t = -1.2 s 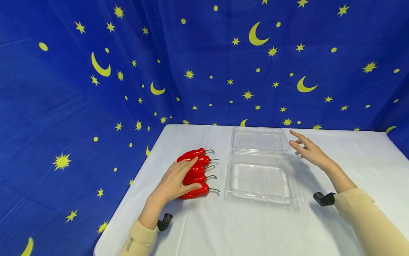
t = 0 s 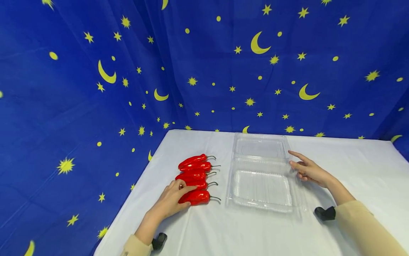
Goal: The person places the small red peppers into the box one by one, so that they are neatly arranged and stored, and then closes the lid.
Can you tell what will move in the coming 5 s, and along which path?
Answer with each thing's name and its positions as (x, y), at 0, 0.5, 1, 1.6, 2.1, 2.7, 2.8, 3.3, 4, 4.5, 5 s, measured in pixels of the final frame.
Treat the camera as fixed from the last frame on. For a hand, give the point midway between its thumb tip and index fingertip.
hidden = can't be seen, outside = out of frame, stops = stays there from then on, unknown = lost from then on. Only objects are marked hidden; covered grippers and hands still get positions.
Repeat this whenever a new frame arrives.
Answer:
red pepper: (194, 198) (197, 202) (197, 202) (196, 171) (225, 158) (254, 167) (257, 171) (265, 185) (264, 195) stops
left hand: (192, 196) (195, 202) (195, 202) (194, 172) (223, 159) (252, 167) (255, 171) (263, 185) (264, 195) (261, 195) (256, 176)

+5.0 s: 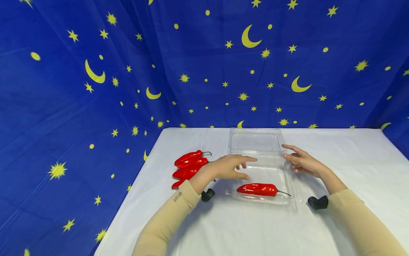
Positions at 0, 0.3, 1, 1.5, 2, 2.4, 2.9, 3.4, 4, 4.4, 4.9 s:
red pepper: (178, 184) (178, 184) (178, 184) (178, 184) (178, 184) (178, 184) (188, 183) (191, 184) (191, 181) (192, 167) (210, 150)
left hand: (252, 171) (240, 158) (213, 146) (192, 153) (192, 166) (193, 174) (194, 178) (196, 182) (197, 181) (197, 166) (215, 150)

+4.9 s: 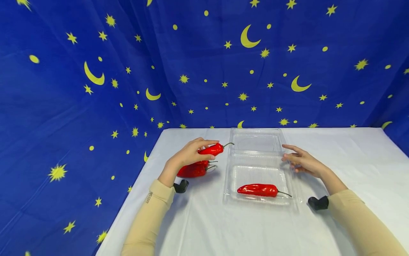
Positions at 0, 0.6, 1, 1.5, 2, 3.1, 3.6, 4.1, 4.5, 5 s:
red pepper: (210, 151) (235, 150) (254, 164) (257, 175) (257, 179) (253, 178) stops
left hand: (215, 150) (240, 151) (259, 166) (263, 177) (263, 182) (241, 145) (212, 143) (193, 150) (193, 162) (196, 170)

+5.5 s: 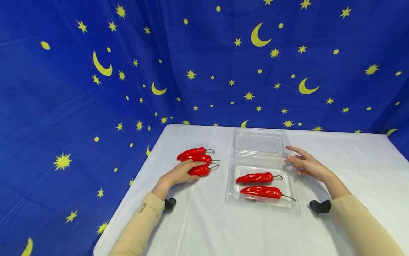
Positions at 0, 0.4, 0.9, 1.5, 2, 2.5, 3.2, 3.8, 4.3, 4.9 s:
red pepper: (196, 171) (196, 166) (199, 148) (221, 134) (248, 146) (256, 165) (260, 180) stops
left hand: (200, 171) (200, 166) (204, 148) (226, 133) (252, 147) (261, 166) (266, 184) (266, 183) (262, 170) (230, 135)

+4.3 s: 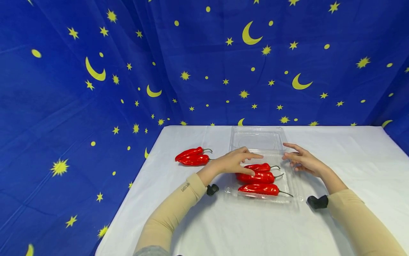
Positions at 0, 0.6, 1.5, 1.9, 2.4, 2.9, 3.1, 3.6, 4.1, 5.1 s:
red pepper: (195, 160) (195, 160) (195, 160) (195, 159) (196, 160) (196, 162) (196, 162) (198, 153) (205, 143) (254, 157)
left hand: (258, 167) (225, 134) (201, 148) (200, 154) (201, 161) (201, 162) (201, 162) (202, 153) (210, 143) (259, 160)

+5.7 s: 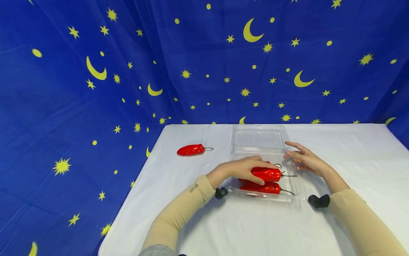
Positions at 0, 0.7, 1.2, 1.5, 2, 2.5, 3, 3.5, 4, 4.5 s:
left hand: (270, 177) (267, 180) (267, 172) (257, 147) (224, 121) (197, 120) (195, 133) (196, 143) stops

